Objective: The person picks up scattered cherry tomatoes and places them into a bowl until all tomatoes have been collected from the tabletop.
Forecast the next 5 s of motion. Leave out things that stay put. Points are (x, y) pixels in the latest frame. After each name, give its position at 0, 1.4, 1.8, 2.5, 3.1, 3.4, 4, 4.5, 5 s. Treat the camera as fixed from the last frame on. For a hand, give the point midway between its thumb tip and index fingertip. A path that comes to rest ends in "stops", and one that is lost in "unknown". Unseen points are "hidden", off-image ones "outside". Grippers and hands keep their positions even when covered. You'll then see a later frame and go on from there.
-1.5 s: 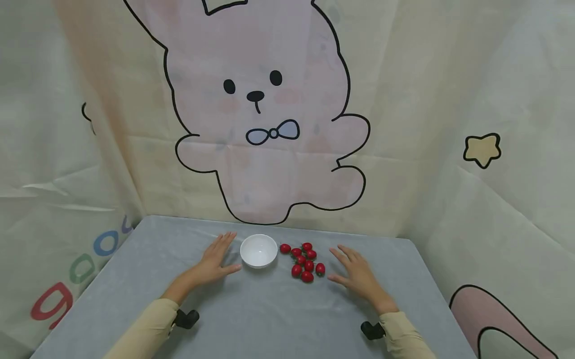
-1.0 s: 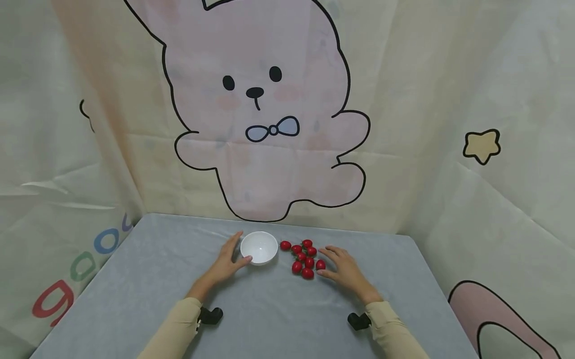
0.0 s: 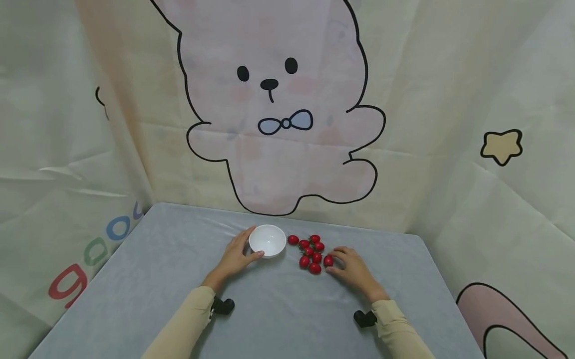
red cherry tomato: (329, 261) (327, 260) (328, 251) (315, 240) (294, 235) (287, 233) (270, 234) (266, 236) (262, 238)
right hand: (331, 264) (329, 263) (330, 254) (311, 241) (296, 238) (289, 236) (272, 235) (267, 238) (264, 239)

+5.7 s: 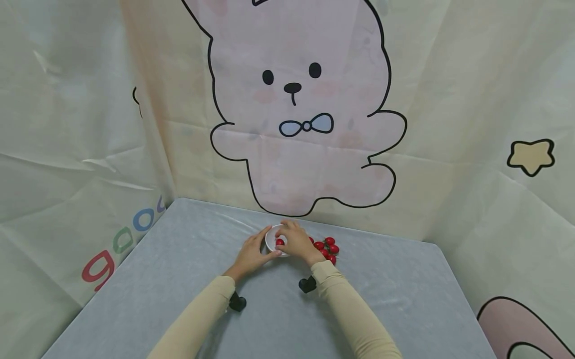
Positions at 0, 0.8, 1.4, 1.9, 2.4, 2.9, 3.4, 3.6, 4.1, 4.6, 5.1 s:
right hand: (279, 244) (279, 244) (284, 238) (297, 235) (313, 239) (323, 251) (325, 262) (324, 265) stops

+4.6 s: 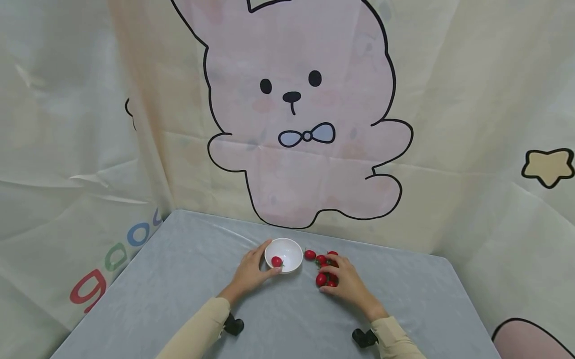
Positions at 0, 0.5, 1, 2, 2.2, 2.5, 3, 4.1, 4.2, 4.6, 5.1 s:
red cherry tomato: (321, 280) (321, 280) (321, 279) (318, 262) (314, 257) (308, 253) (297, 250) (288, 255) (288, 255) (287, 257) (287, 261)
right hand: (323, 282) (324, 284) (323, 282) (320, 264) (317, 259) (311, 255) (300, 252) (290, 257) stops

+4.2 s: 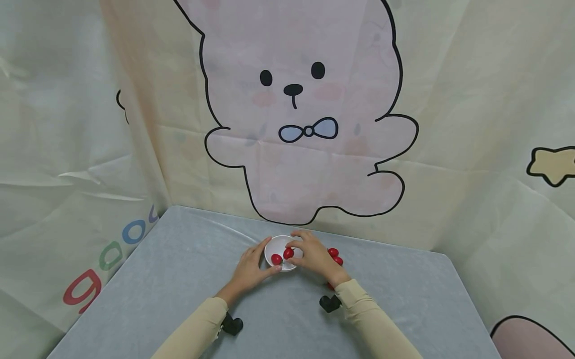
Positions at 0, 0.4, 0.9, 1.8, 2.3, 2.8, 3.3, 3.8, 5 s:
right hand: (290, 256) (290, 257) (290, 257) (308, 245) (330, 246) (344, 255) (343, 260) (342, 262) (341, 265)

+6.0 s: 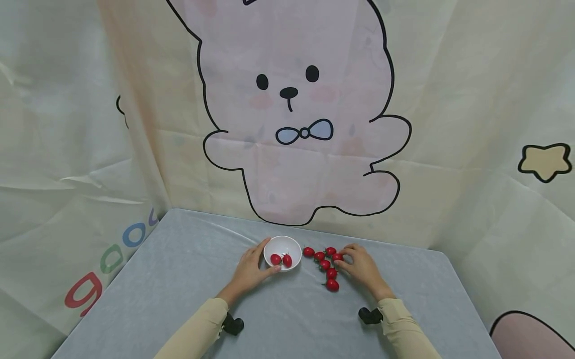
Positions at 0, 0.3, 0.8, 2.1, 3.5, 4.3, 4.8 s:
red cherry tomato: (338, 257) (341, 253) (340, 251) (315, 240) (292, 244) (285, 247) (282, 250)
right hand: (341, 261) (344, 257) (343, 254) (318, 242) (294, 246) (288, 249) (286, 249)

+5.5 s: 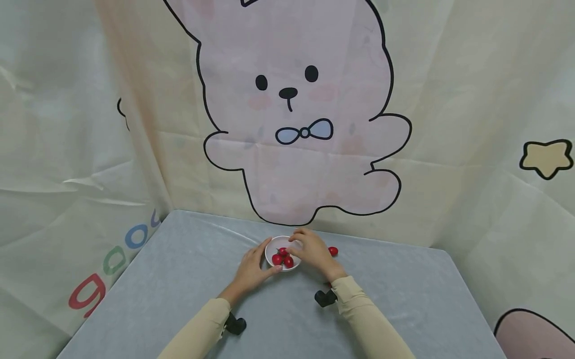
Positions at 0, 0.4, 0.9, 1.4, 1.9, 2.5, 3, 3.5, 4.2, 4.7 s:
red cherry tomato: (321, 256) (321, 256) (321, 256) (321, 256) (321, 256) (321, 255) (321, 256) (322, 254) (319, 247) (312, 243)
right hand: (292, 247) (303, 243) (321, 245) (329, 251) (326, 255) (323, 257) (323, 259) (323, 257) (320, 249) (313, 247)

